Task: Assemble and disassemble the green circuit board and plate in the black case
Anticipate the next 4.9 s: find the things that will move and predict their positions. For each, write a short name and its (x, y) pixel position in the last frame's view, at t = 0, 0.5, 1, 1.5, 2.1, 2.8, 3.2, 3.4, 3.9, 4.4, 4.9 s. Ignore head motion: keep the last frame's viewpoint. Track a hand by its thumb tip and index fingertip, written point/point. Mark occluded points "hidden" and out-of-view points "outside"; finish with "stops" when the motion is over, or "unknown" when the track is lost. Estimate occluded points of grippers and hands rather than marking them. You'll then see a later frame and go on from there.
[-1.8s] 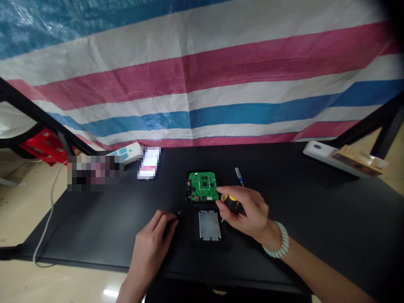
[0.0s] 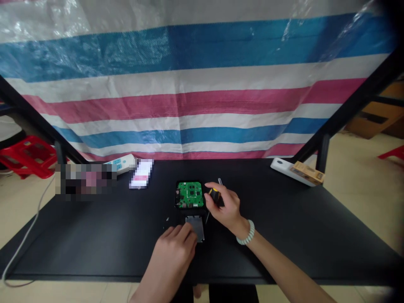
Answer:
yellow and black screwdriver: (214, 198) (211, 201) (210, 203) (212, 209) (200, 223) (195, 235) (193, 243) (194, 243) (189, 234) (195, 237) (194, 229)
left hand: (189, 237)/(194, 245) (191, 244)/(196, 244) (190, 246)/(197, 244) (186, 264)/(194, 248) stops
right hand: (207, 193)/(206, 186) (205, 197)/(202, 190) (203, 199)/(201, 192) (204, 204)/(203, 195) (191, 220)/(189, 210) (190, 232)/(181, 223) (200, 248)/(180, 234) (191, 237)/(181, 235) (187, 232)/(188, 230) (193, 228)/(187, 231) (175, 229)/(186, 247)

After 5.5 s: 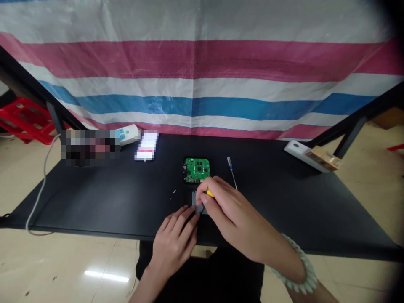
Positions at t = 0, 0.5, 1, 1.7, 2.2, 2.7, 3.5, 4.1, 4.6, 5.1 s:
yellow and black screwdriver: (208, 196) (209, 206) (213, 208) (212, 204) (211, 201) (205, 199) (208, 202) (208, 201) (207, 198) (212, 207)
right hand: (202, 194)/(201, 207) (203, 191)/(208, 212) (198, 194)/(202, 211) (195, 195)/(197, 213) (198, 191)/(193, 198) (200, 193)/(197, 205) (206, 194)/(202, 209) stops

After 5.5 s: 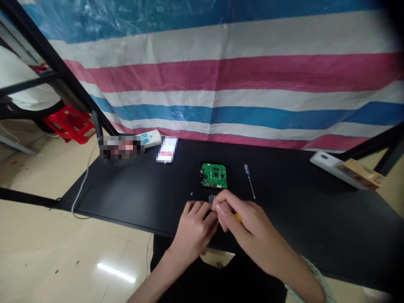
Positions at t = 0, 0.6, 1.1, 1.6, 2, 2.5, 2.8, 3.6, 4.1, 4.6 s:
yellow and black screwdriver: (235, 216) (263, 209) (251, 201) (249, 203) (256, 211) (267, 213) (264, 213) (264, 212) (266, 211) (241, 185)
small black screw: hidden hidden hidden hidden hidden (188, 212) (182, 193) (187, 201) stops
left hand: (216, 219)/(217, 216) (217, 221)/(216, 220) (222, 236)/(219, 223) (211, 222)/(217, 222) (212, 222)/(219, 226) (184, 204)/(185, 204) (181, 194)/(183, 194) (186, 202)/(187, 202) (175, 202)/(179, 201) (215, 229)/(225, 215)
right hand: (217, 204)/(218, 216) (251, 200)/(244, 204) (243, 194)/(243, 202) (239, 196)/(239, 203) (247, 202)/(247, 207) (282, 196)/(275, 205) (277, 195)/(271, 203) (277, 194)/(270, 202) (272, 192)/(267, 197) (232, 173)/(236, 174)

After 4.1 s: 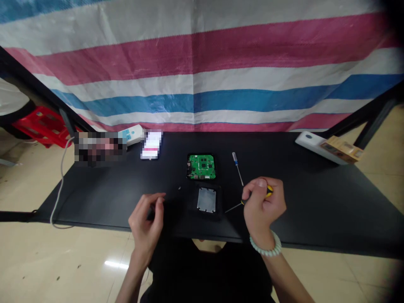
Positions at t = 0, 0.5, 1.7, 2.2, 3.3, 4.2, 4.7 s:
yellow and black screwdriver: (252, 198) (225, 174) (211, 172) (211, 178) (213, 170) (217, 164) (215, 168)
left hand: (161, 199)/(165, 197) (205, 221)/(214, 206) (205, 221)/(215, 206) (205, 221)/(215, 206) (223, 231)/(220, 220) (220, 225)/(218, 218) (220, 224)/(218, 218)
right hand: (258, 178)/(253, 184) (216, 163)/(220, 164) (205, 169)/(207, 181) (203, 176)/(202, 175) (212, 162)/(214, 180) (207, 161)/(209, 173) (209, 160)/(206, 169)

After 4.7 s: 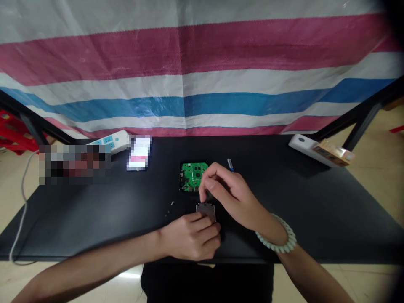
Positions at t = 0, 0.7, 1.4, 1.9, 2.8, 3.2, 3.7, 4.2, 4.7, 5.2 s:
yellow and black screwdriver: (211, 189) (207, 193) (217, 196) (214, 194) (212, 191) (213, 184) (214, 188) (216, 189) (220, 197) hidden
left hand: (218, 245)/(216, 237) (219, 246)/(216, 236) (219, 247)/(216, 235) (219, 245)/(216, 235) (219, 242)/(217, 235) (219, 244)/(217, 235) (210, 230)/(212, 225) (204, 206)/(207, 204) (206, 209)/(203, 204) (190, 197)/(194, 197)
right hand: (204, 180)/(201, 190) (208, 182)/(204, 187) (215, 177)/(211, 195) (211, 178)/(205, 197) (208, 179)/(197, 186) (214, 174)/(205, 187) (215, 171)/(206, 184) (211, 174)/(203, 183) (220, 176)/(213, 193) (211, 177)/(207, 190)

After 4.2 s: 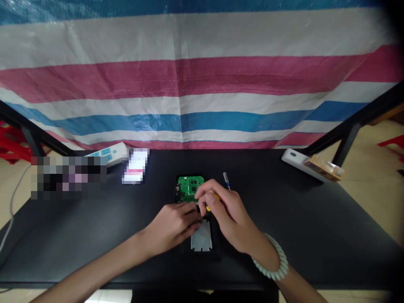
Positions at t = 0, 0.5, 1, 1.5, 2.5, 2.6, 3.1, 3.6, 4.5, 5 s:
yellow and black screwdriver: (209, 207) (212, 216) hidden hidden hidden hidden (233, 198) (239, 183) (236, 186) (236, 186)
small black screw: hidden hidden (189, 207) (145, 214) (155, 224) (152, 221) (159, 230) stops
left hand: (199, 223)/(202, 221) (201, 226)/(198, 221) (185, 213)/(189, 214) (145, 217)/(143, 215) (155, 228)/(157, 228) (149, 226)/(153, 226) (167, 177)/(167, 182) (169, 178)/(170, 182) (168, 178)/(171, 178) (172, 189)/(175, 189)
right hand: (204, 192)/(197, 201) (213, 194)/(207, 211) (205, 194)/(201, 207) (207, 193)/(202, 207) (206, 192)/(201, 205) (205, 192)/(201, 202) (237, 159)/(232, 157) (228, 166)/(227, 166) (235, 164)/(231, 164) (241, 164)/(236, 163)

